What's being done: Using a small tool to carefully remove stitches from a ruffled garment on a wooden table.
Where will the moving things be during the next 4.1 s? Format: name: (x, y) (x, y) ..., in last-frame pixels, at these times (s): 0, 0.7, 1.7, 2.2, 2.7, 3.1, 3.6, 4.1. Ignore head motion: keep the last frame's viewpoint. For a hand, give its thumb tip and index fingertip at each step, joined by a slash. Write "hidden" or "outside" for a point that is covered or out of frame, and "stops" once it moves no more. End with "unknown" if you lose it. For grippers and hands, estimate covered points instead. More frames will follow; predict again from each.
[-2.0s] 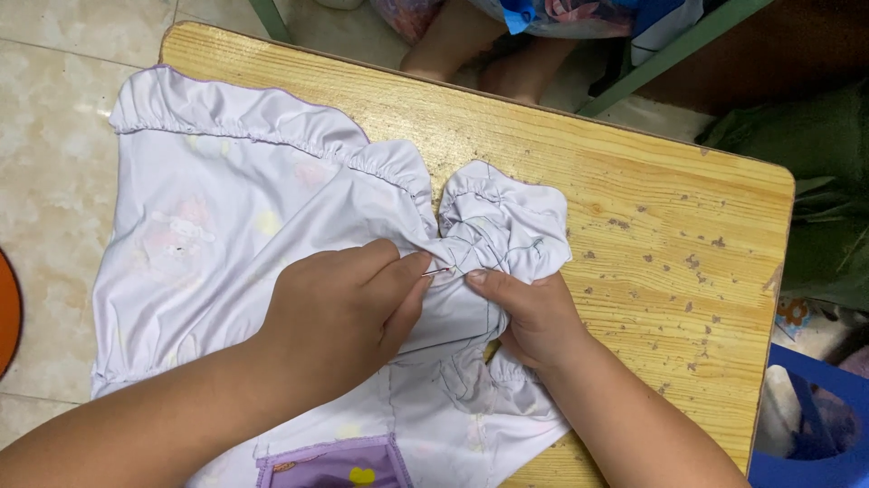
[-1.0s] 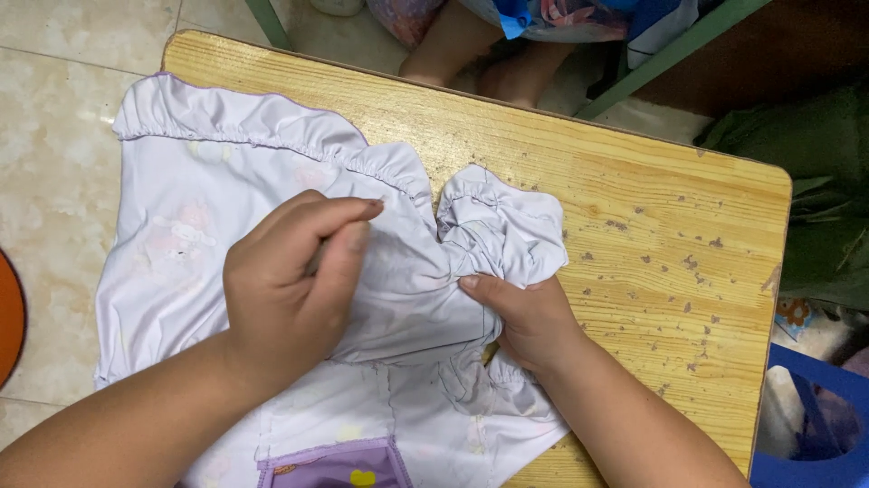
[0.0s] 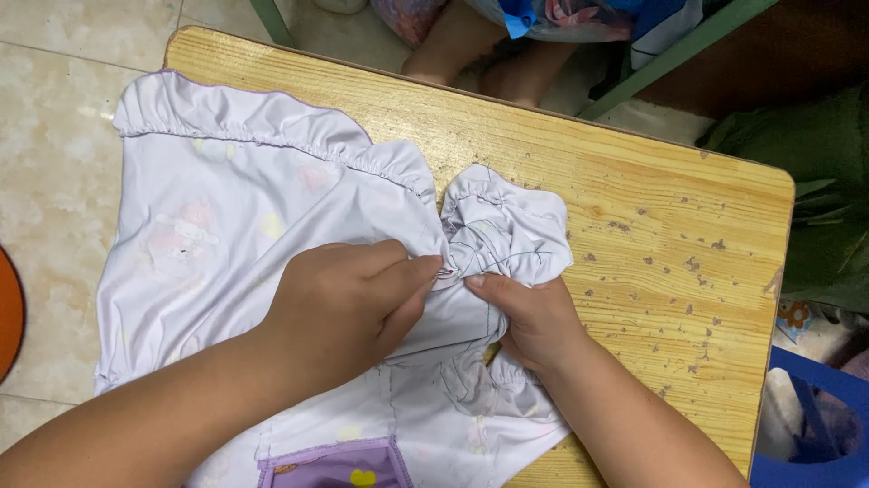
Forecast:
lavender ruffled garment: (335, 281) (336, 279) (338, 282) (333, 291) (327, 299) (330, 292) (329, 291) (334, 284)
small white-handled seam ripper: (439, 274) (440, 275) (441, 273) (431, 279) (421, 286) (400, 255) (364, 236) (442, 267)
left hand: (421, 277)/(432, 269) (418, 276)/(431, 266) (421, 268)/(430, 269) (392, 262)/(411, 244) (447, 284)/(457, 274) (420, 259)/(428, 250) (388, 236)/(395, 225) (418, 271)/(441, 257)
right hand: (469, 280)/(463, 231) (469, 280)/(466, 226) (467, 281)/(466, 228) (459, 285)/(464, 234) (455, 279)/(450, 226) (480, 261)/(462, 244) (462, 256)/(488, 212) (475, 262)/(483, 208)

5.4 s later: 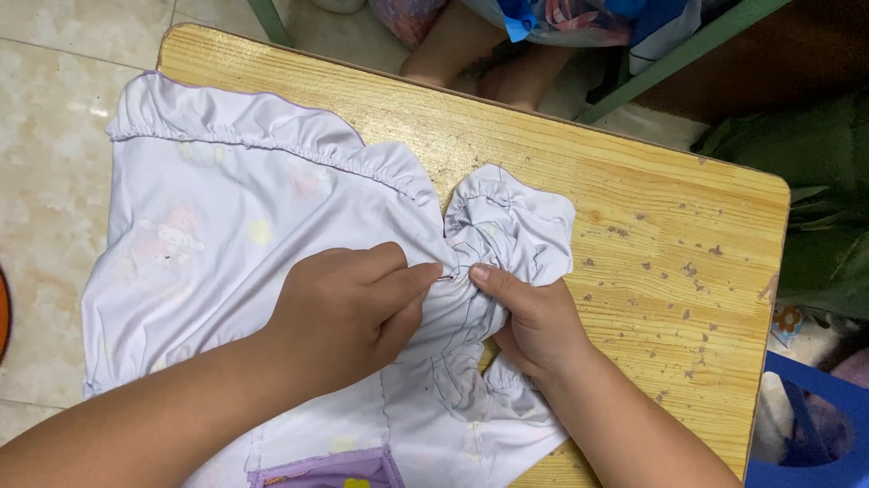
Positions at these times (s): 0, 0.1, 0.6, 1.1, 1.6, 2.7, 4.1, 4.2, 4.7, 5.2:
small white-handled seam ripper: (441, 277) (441, 276) (447, 281) (443, 272) (448, 279) (441, 273) (406, 283) (412, 290) (413, 282) (432, 278)
left hand: (415, 281)/(435, 278) (414, 280)/(435, 277) (414, 283)/(447, 278) (406, 278)/(432, 270) (414, 286)/(442, 276) (404, 277)/(434, 269) (410, 259)/(419, 267) (420, 263)/(415, 285) (425, 289)/(420, 274) (420, 281)/(418, 283)
right hand: (471, 269)/(468, 219) (471, 268)/(468, 217) (470, 269)/(469, 218) (473, 270)/(471, 221) (471, 271)/(470, 223) (472, 274)/(471, 234) (487, 295)/(472, 238) (496, 296)/(472, 244) (475, 273)/(466, 242) (475, 273)/(466, 242)

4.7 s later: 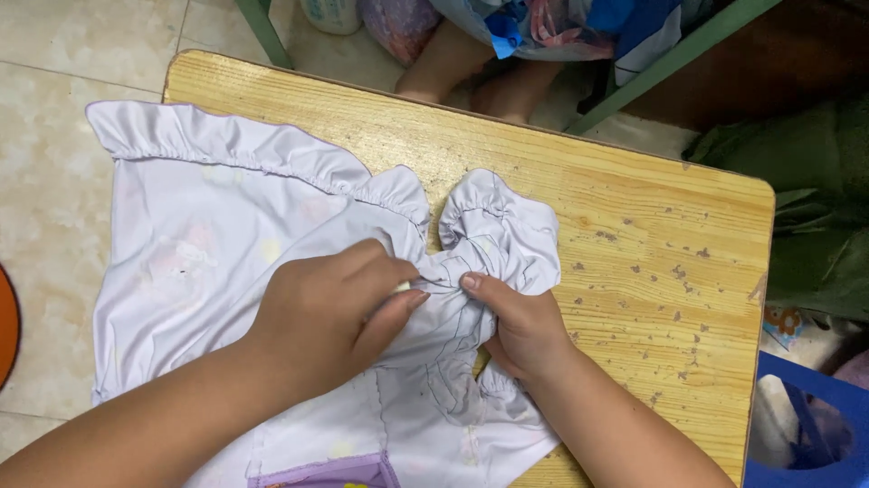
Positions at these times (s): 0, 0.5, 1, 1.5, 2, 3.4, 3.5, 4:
small white-handled seam ripper: (405, 286) (422, 282) (424, 281) (425, 279) (427, 281) (439, 289) (437, 287) (429, 278)
left hand: (416, 293)/(411, 278) (411, 285)/(409, 287) (420, 316)/(423, 319) (413, 282)/(413, 286) (414, 281)/(414, 290) (417, 295)/(428, 296) (411, 318)/(426, 310) (411, 282)/(418, 285)
right hand: (466, 278)/(458, 249) (466, 278)/(458, 249) (464, 276)/(465, 237) stops

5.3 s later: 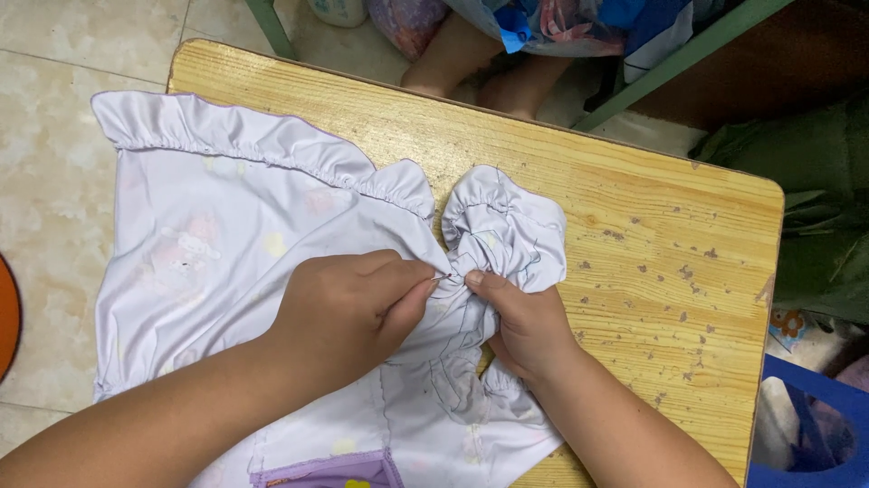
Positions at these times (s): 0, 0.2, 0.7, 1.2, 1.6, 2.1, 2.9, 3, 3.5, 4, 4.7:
small white-handled seam ripper: (436, 277) (436, 277) (436, 276) (443, 286) (366, 262) (368, 249) (422, 270) stops
left hand: (418, 278)/(424, 287) (418, 280)/(427, 281) (418, 277)/(427, 280) (426, 286)/(436, 293) (394, 259)/(401, 256) (405, 248)/(403, 244) (411, 272)/(415, 261) (410, 268)/(413, 265) (407, 270)/(407, 274) stops
right hand: (469, 275)/(467, 236) (469, 274)/(470, 231) (469, 274)/(469, 233) (465, 279)/(469, 233) (455, 282)/(464, 233) (475, 277)/(475, 220) (475, 273)/(473, 234) (477, 274)/(476, 231) (475, 275)/(482, 225) (473, 274)/(479, 227) (473, 275)/(478, 230)

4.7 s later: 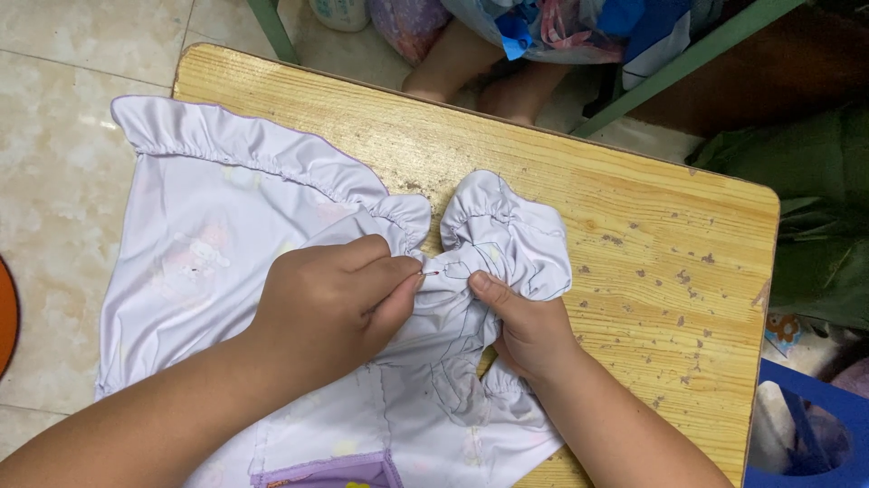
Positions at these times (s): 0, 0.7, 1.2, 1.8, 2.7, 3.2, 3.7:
left hand: (409, 269)/(408, 282) (424, 282)/(434, 273) (422, 272)/(430, 258) (405, 278)/(418, 268) (413, 282)/(422, 269) (417, 275)/(425, 268) (376, 223)/(383, 206)
right hand: (474, 279)/(478, 234) (447, 299)/(464, 231) (443, 308)/(457, 238) (444, 310)/(456, 241) (480, 276)/(468, 229) (475, 279)/(468, 230) (465, 285)/(469, 231)

